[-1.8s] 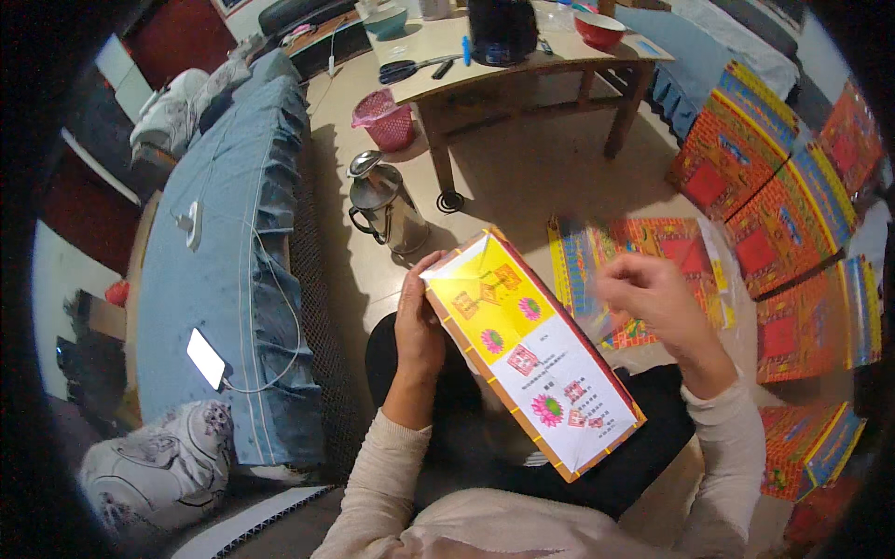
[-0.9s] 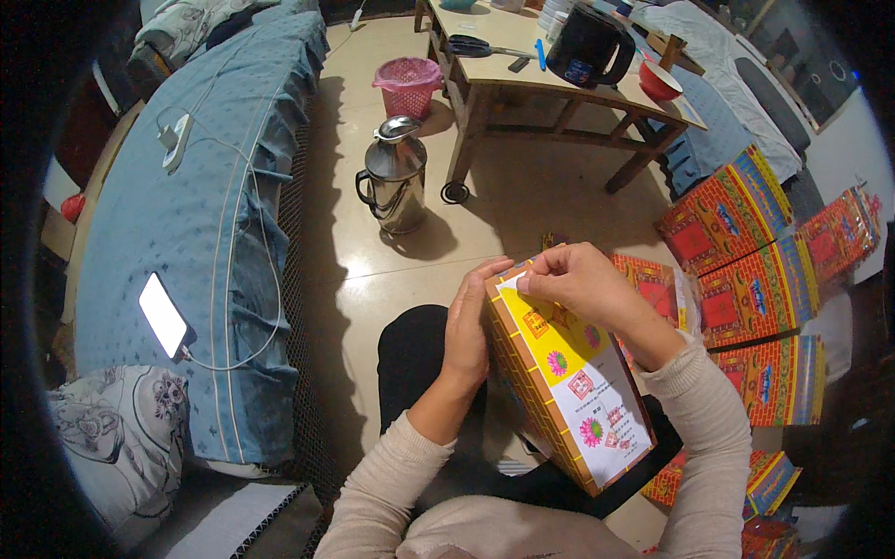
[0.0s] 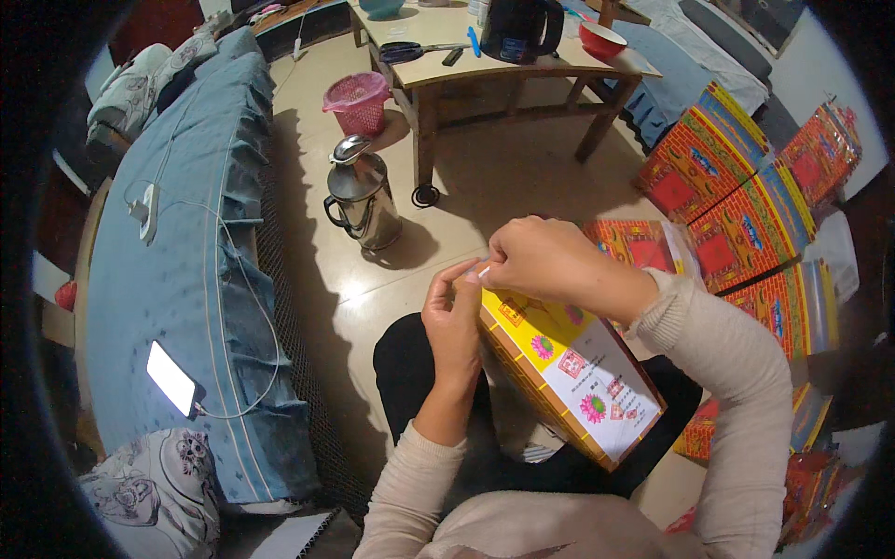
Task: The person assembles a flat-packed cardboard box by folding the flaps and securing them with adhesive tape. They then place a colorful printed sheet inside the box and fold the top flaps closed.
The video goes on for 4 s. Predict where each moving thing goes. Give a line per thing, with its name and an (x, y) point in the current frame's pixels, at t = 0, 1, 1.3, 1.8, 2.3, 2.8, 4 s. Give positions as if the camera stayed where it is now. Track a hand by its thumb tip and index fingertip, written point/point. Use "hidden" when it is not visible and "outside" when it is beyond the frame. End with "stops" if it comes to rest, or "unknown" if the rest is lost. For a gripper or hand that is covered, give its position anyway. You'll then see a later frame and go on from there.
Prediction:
left hand: (474, 273)/(476, 261) (467, 274)/(468, 264) (462, 274)/(464, 264) (464, 282)/(444, 259) (527, 359)/(501, 307) (531, 410)/(516, 346) (541, 399)/(519, 345)
right hand: (487, 274)/(513, 269) (507, 279)/(518, 260) (520, 271)/(533, 252) (615, 251)/(619, 250) (643, 372)/(639, 373) (603, 390)/(602, 387) (603, 400)/(597, 404)

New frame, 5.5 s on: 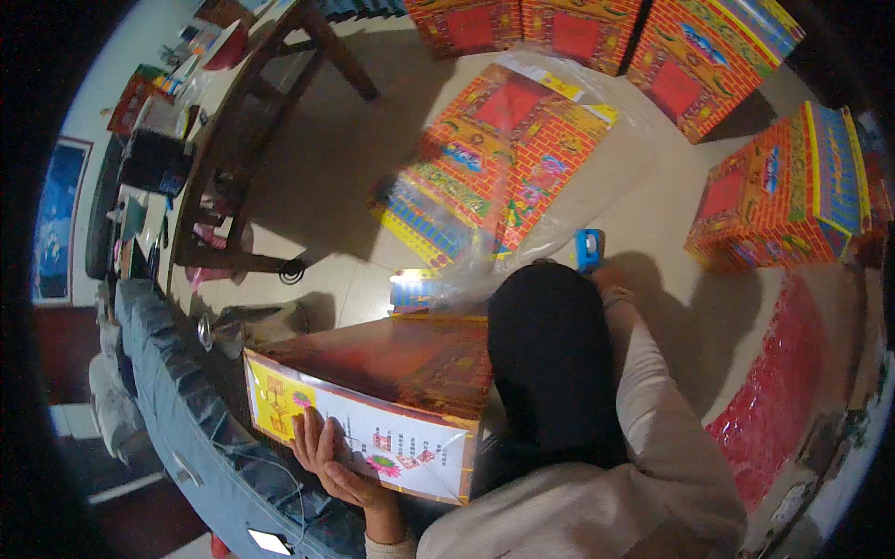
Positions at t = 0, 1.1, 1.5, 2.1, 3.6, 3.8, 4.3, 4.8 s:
colorful house-shaped cardboard box: (378, 398) (338, 431) (317, 448) (317, 448) (317, 448) (321, 444) (326, 437) (329, 436)
clear adhesive tape strip: hidden (320, 389) (286, 446) (281, 452) (296, 410) (301, 407) (306, 403) (315, 408)
left hand: (335, 455)/(331, 415) (328, 443)/(299, 425) (306, 453)/(275, 447) (292, 482)/(274, 480) (290, 409)/(283, 403) (290, 403)/(287, 400) (295, 398)/(291, 396) (299, 402)/(293, 401)
right hand: (596, 275)/(604, 276) (334, 385)/(315, 372) (292, 455)/(272, 437) (296, 446)/(274, 414) (319, 418)/(307, 414) (314, 414)/(309, 407) (315, 409)/(314, 399) (327, 411)/(322, 398)

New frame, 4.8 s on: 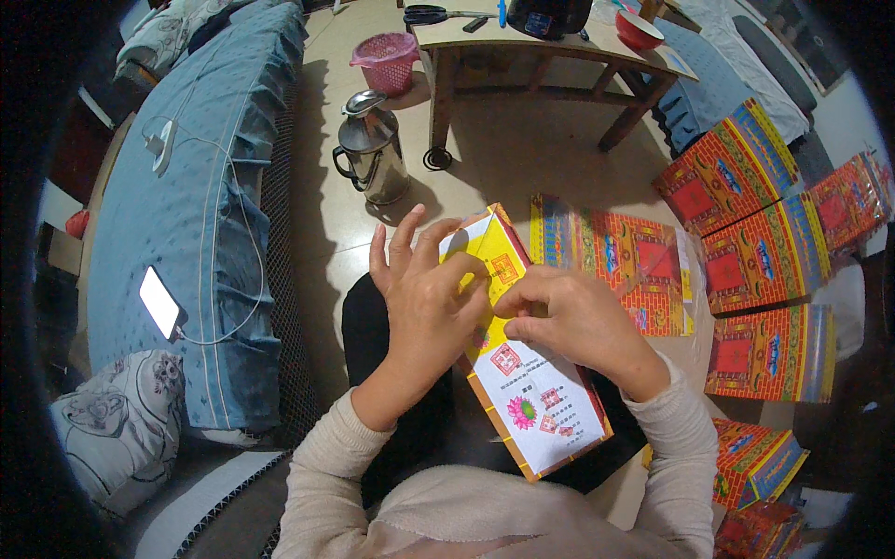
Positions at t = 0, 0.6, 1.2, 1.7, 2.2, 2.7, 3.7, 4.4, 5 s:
colorful house-shaped cardboard box: (515, 347) (513, 347) (516, 346) (517, 346) (458, 327) (500, 340) (522, 351) stops
left hand: (477, 285)/(474, 278) (454, 269)/(440, 228) (439, 329)/(388, 275) (473, 349)/(412, 301) (404, 322)/(348, 269) (469, 340)/(404, 288) (474, 366)/(418, 306) (522, 392)/(498, 342) (518, 378)/(510, 367)
right hand: (514, 323)/(512, 309) (623, 315)/(616, 305) (604, 398)/(606, 394) (590, 388)/(591, 387) (590, 401)/(586, 402) (580, 397)/(574, 400) (666, 363)/(666, 356) (562, 386)/(548, 359) (544, 388)/(543, 328)

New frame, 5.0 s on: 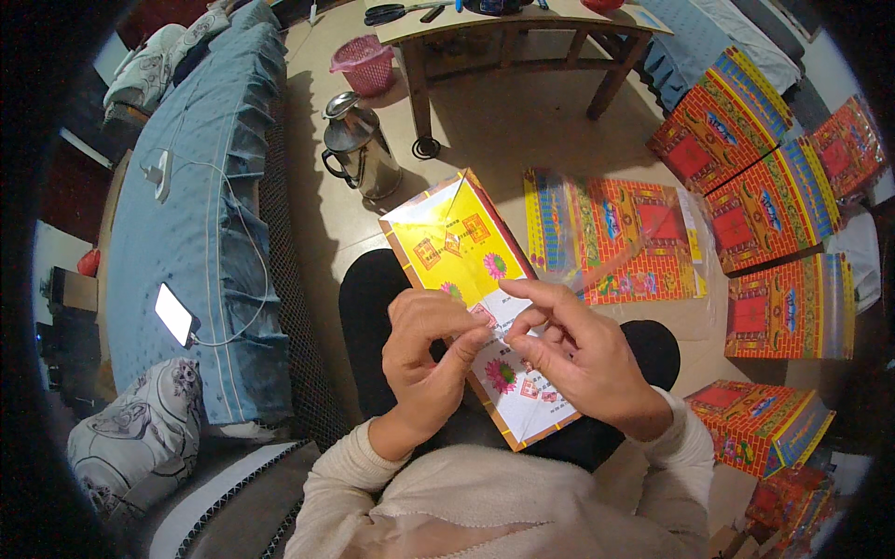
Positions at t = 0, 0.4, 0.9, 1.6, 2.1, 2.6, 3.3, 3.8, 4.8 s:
colorful house-shaped cardboard box: (489, 307) (489, 307) (489, 307) (486, 308) (485, 307) (489, 305) (492, 313) (508, 315) (453, 318)
clear adhesive tape strip: (498, 333) (491, 321) (480, 304) (496, 317) (493, 315) (495, 319) (492, 328) (506, 316) hidden
left hand: (489, 337)/(478, 325) (480, 363)/(476, 347) (454, 301)/(453, 290) (484, 304)/(479, 291) (482, 311)/(481, 295) (477, 318)/(482, 297) (468, 307)/(471, 292) (464, 288)/(425, 220) (418, 166)/(443, 193)
right hand: (519, 346)/(511, 285) (531, 333)/(525, 271) (522, 335)/(504, 325) (516, 343)/(516, 330) (512, 335)/(514, 327) (514, 336)/(515, 325) (529, 362)/(521, 351) (549, 356)/(544, 338) (559, 360)/(523, 344)

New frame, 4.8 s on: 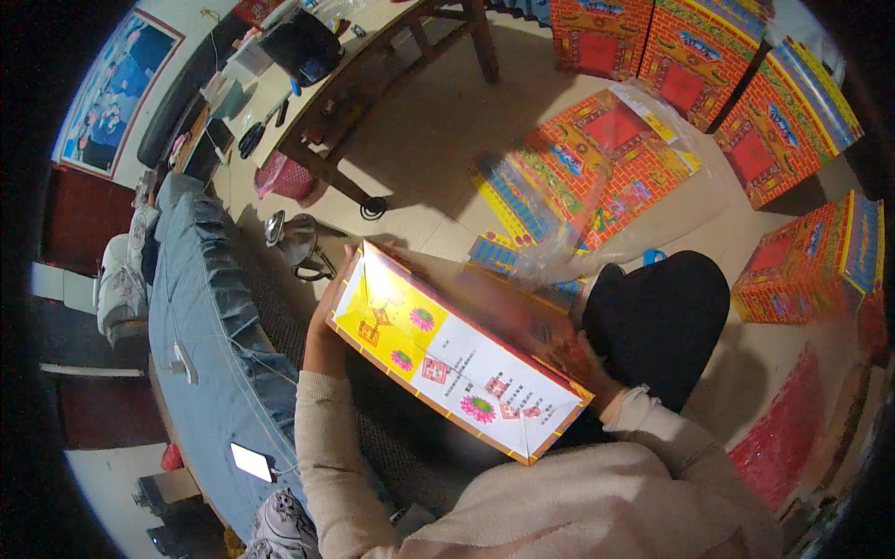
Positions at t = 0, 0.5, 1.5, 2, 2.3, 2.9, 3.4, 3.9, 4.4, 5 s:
colorful house-shaped cardboard box: (454, 349) (446, 357) (536, 264) (493, 99) (527, 238) (495, 262) (489, 239) (475, 299) (455, 270) (369, 253)
left hand: (345, 248)/(382, 252) (312, 261)/(336, 247) (389, 325)/(414, 298) (362, 238)/(378, 208) (364, 227)/(388, 210) (351, 377)/(348, 328) (358, 295)/(352, 292) (356, 342)/(366, 344) (351, 338)/(339, 320) (375, 372)/(363, 359)
right hand: (580, 327)/(539, 332) (558, 325)/(516, 336) (679, 247)/(632, 239) (643, 243)/(645, 189) (606, 227)/(601, 208) (651, 230)/(659, 201) (638, 230)/(642, 208) (622, 328)/(620, 304) (607, 271)/(611, 237) (462, 71)/(456, 79)

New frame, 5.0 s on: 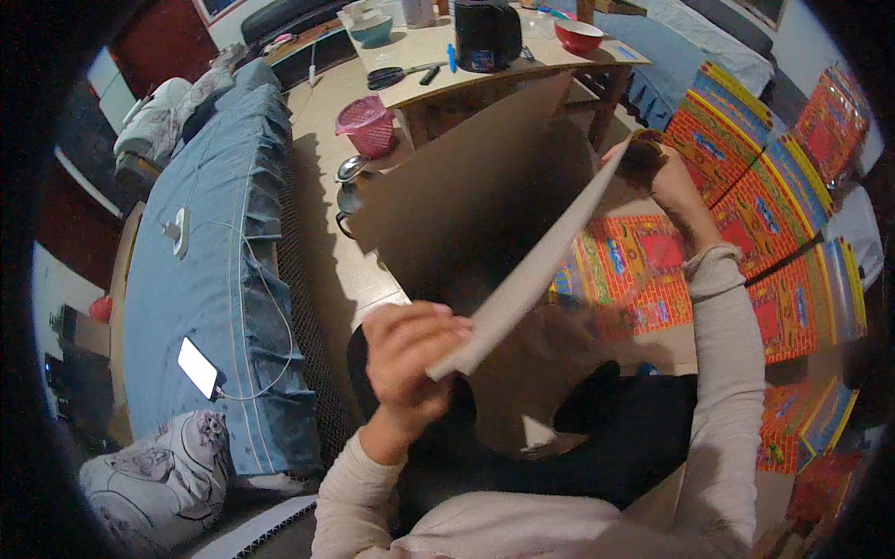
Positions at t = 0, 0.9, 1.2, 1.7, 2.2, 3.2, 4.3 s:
colorful house-shaped cardboard box: (489, 245) (518, 226) (523, 227) (542, 232) (548, 235) (549, 238) (559, 238)
left hand: (457, 349)/(463, 331) (487, 305)/(487, 261) (492, 308)/(492, 290) (520, 315)/(519, 304) (524, 320)/(526, 309) (510, 321)/(521, 305) (517, 339)/(526, 323)
right hand: (622, 153)/(610, 154) (616, 274)/(596, 263) (633, 265)/(618, 249) (544, 334)/(560, 296) (542, 327)/(558, 294) (550, 320)/(549, 312) (548, 328)/(549, 319)

